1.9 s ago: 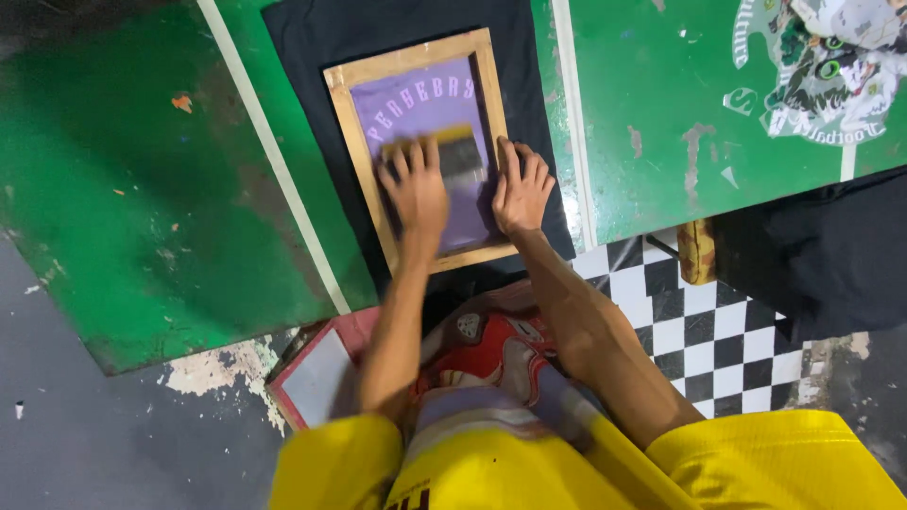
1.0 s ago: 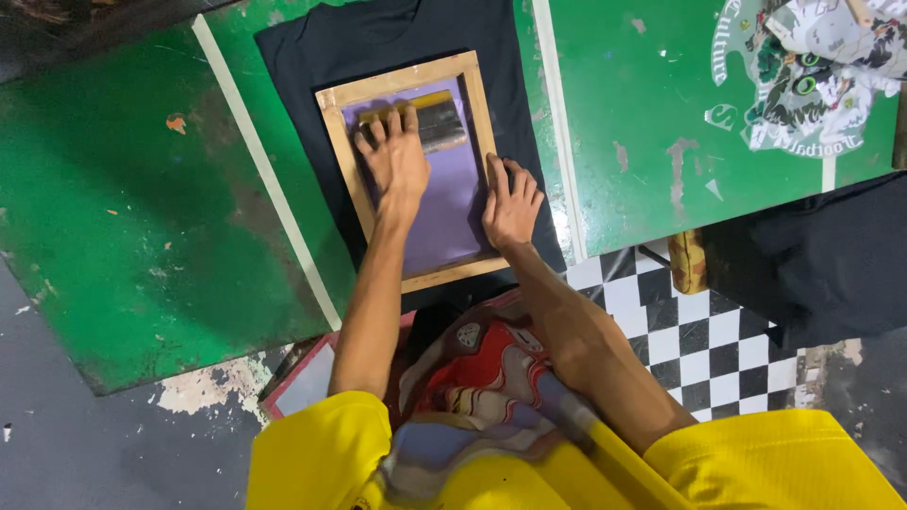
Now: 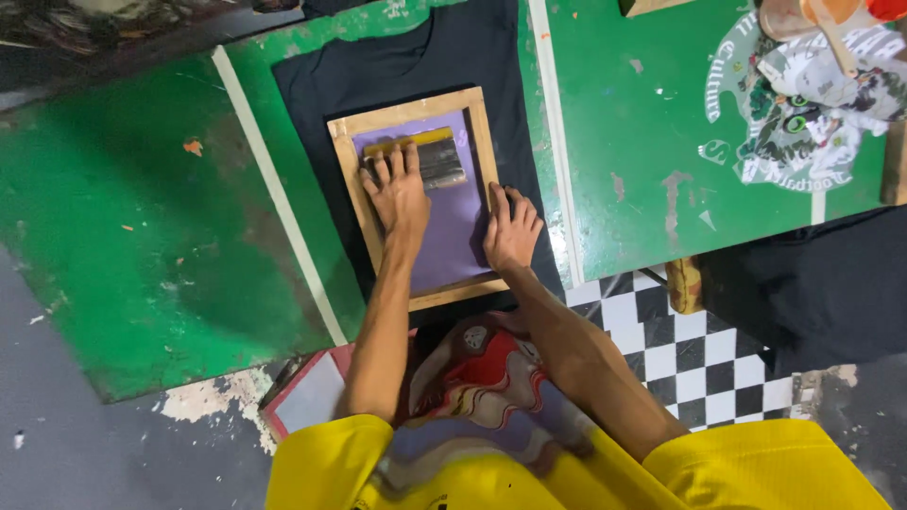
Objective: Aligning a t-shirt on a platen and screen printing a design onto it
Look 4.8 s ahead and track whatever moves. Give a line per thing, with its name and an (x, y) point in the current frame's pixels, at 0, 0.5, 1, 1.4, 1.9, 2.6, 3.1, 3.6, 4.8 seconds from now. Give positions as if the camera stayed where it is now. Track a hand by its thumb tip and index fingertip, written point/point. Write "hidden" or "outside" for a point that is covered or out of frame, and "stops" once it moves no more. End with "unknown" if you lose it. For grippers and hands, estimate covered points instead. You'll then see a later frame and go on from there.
wooden screen frame with purple mesh: (425, 201) (427, 205) (429, 209) (431, 199) (432, 212) (426, 216) (430, 208) (436, 195) (668, 149)
left hand: (419, 193)/(410, 143) (425, 265)/(418, 210) (441, 304)/(428, 284) (434, 292)/(430, 272) (432, 309)/(427, 283) (428, 309)/(424, 280) (427, 292)/(438, 283) (384, 211)/(361, 196) (600, 169)/(580, 162)
right hand: (493, 212)/(494, 181) (495, 210)/(495, 181) (485, 269)/(485, 236) (500, 286)/(496, 266) (503, 296)/(502, 270) (494, 309)/(498, 278) (497, 293)/(496, 271) (482, 203)/(508, 180) (729, 156)/(743, 146)

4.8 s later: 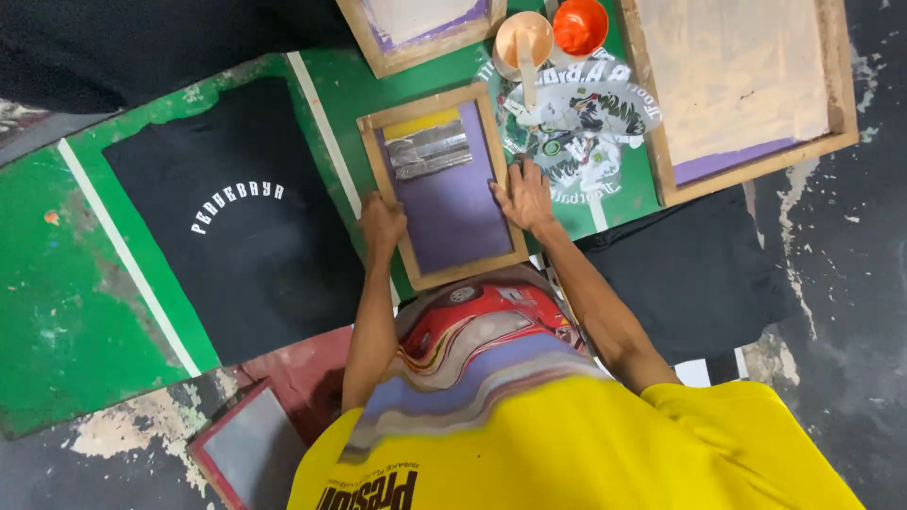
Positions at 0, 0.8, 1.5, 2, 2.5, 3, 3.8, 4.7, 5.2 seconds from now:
wooden screen frame with purple mesh: (444, 187) (460, 179) stops
black t-shirt with white lettering: (241, 227) (241, 227) (265, 228) (268, 228) (275, 286) (481, 338) (744, 330) hidden hidden
pile of black t-shirts: (687, 276) (687, 276) (687, 276) (687, 276) (687, 276) (687, 276) (687, 276) (673, 289) (658, 286)
left hand: (398, 208)/(383, 203) (336, 232)/(311, 230) (228, 270)/(202, 266) (224, 277)/(226, 271) (201, 290)/(204, 284) (353, 301)/(358, 296) (722, 232)/(721, 200) (654, 277)/(647, 283) (637, 280)/(636, 284)
right hand: (490, 188)/(510, 177) (425, 204)/(457, 187) (346, 228)/(384, 214) (362, 241)/(369, 244) (367, 270)/(372, 276) (597, 365)/(594, 359) (811, 407)/(802, 408) (707, 228)/(722, 222) (707, 268)/(704, 282)

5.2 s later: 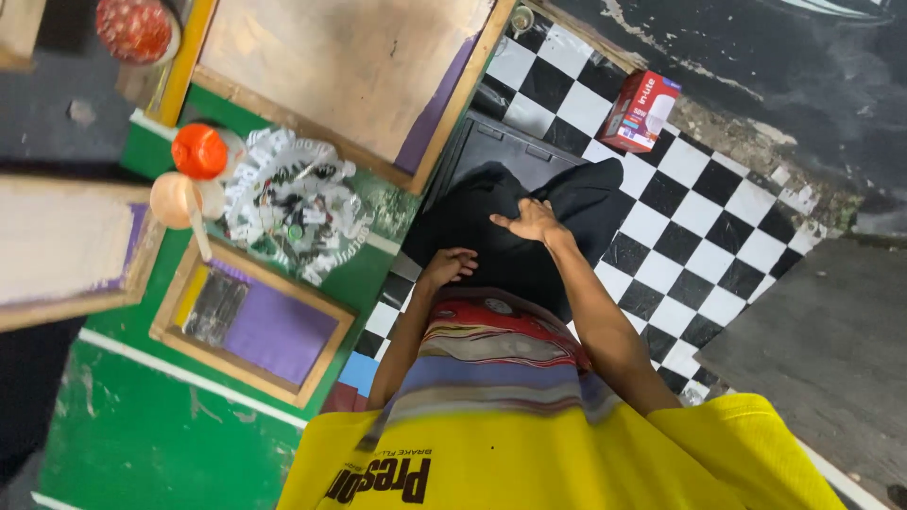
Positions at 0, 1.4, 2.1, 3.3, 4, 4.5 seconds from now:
pile of black t-shirts: (517, 227) (299, 499) outside outside outside outside
left hand: (470, 257)/(478, 256) outside/(309, 498) outside outside outside outside
right hand: (490, 217)/(519, 214) outside outside outside outside outside

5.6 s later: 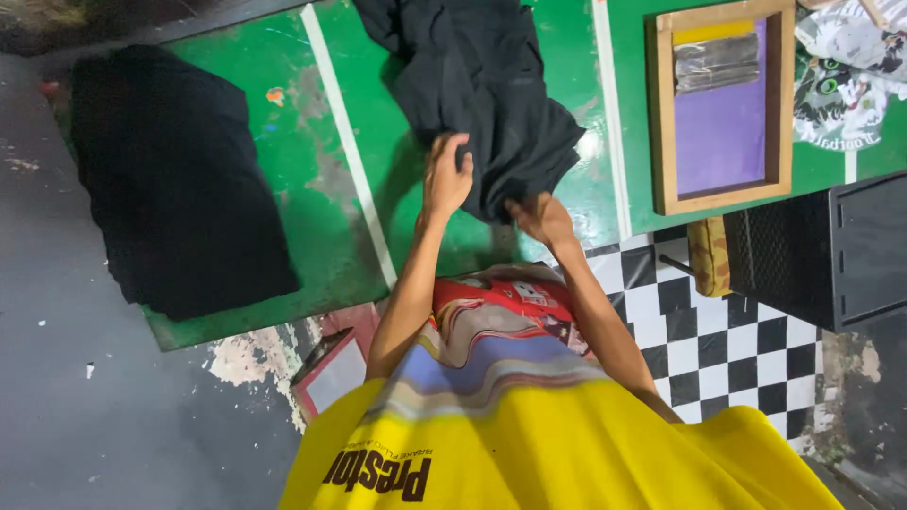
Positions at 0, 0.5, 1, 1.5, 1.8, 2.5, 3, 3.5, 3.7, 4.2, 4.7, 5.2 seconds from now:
black t-shirt: (482, 99) (459, 161) (459, 163) (456, 145) (477, 150) (489, 138) (474, 142) (471, 163) (478, 163) (486, 159) stops
left hand: (468, 158)/(468, 139) (482, 226)/(461, 212) (482, 220)/(448, 184) (450, 146)/(430, 127) (450, 118)/(442, 127) (501, 157)/(483, 133) (426, 151)/(396, 111) (425, 149)/(419, 153) (442, 136)/(447, 126) (490, 147)/(502, 127) (476, 142)/(463, 110) (473, 140)/(469, 123)
right hand: (504, 206)/(516, 218) (510, 222)/(511, 194) (442, 149)/(448, 134) (456, 128)/(458, 119) (497, 152)/(497, 148) (531, 180)/(510, 122) (491, 200)/(491, 198) (489, 213)/(521, 210) (491, 218)/(471, 209) (503, 196)/(510, 193) (498, 165)/(470, 121) (511, 187)/(485, 149)

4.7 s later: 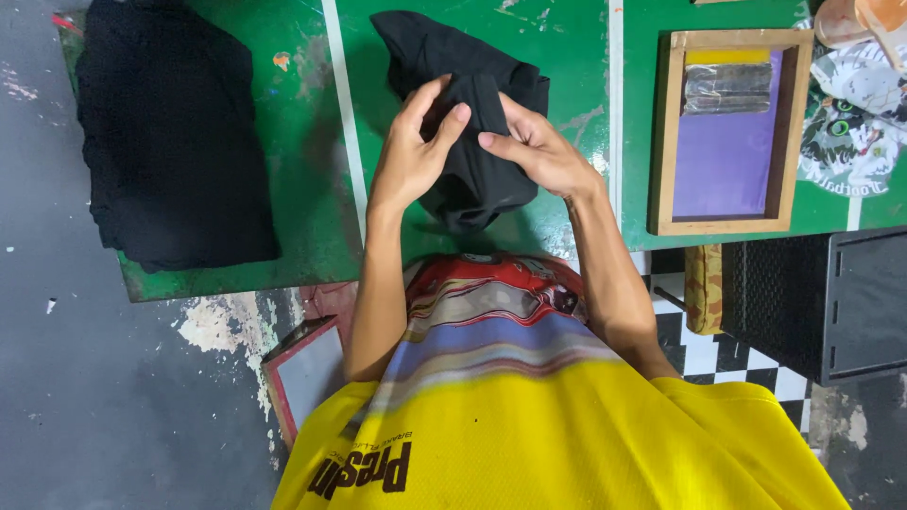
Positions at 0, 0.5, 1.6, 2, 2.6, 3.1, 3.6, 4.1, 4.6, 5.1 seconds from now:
black t-shirt: (468, 120) (470, 127) (483, 129) (491, 100) (491, 111) (490, 114) (499, 114) (497, 135) (495, 120) (500, 122)
left hand: (463, 112)/(457, 80) (459, 107)/(460, 93) (435, 150)/(460, 134) (424, 121)/(429, 129) (460, 164)/(469, 174) (433, 173)/(423, 143) (421, 183)/(432, 150) (425, 195)/(438, 188) (446, 165)/(435, 167) (453, 173)/(461, 166)
right hand: (481, 136)/(460, 89) (494, 165)/(472, 123) (536, 184)/(491, 191) (584, 105)/(563, 81) (470, 172)/(505, 148) (524, 164)/(538, 163) (580, 190)/(583, 175) (551, 197)/(562, 210) (467, 170)/(489, 159) (475, 170)/(491, 158)

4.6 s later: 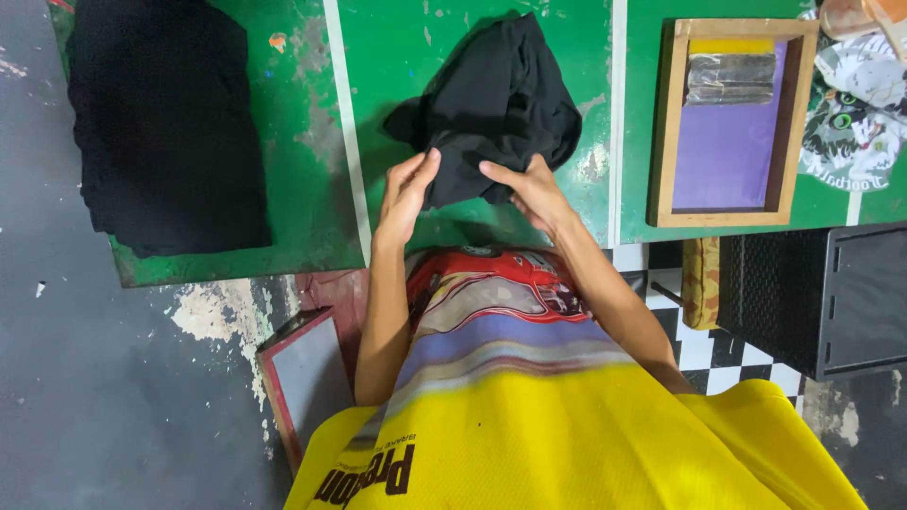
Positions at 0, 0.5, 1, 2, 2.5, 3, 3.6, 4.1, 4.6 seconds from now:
left hand: (442, 156)/(431, 159) (449, 164)/(457, 157) (389, 171)/(407, 156) (482, 190)/(481, 176) (464, 166)/(471, 161) (488, 185)/(484, 148) (453, 169)/(453, 166) (498, 179)/(508, 146) (476, 190)/(468, 133)
right hand: (463, 161)/(485, 150) (471, 161)/(488, 149) (536, 141)/(544, 137) (483, 181)/(476, 175) (481, 197)/(483, 162) (504, 170)/(499, 165) (575, 108)/(577, 103) (511, 151)/(548, 120) (531, 135)/(536, 126)

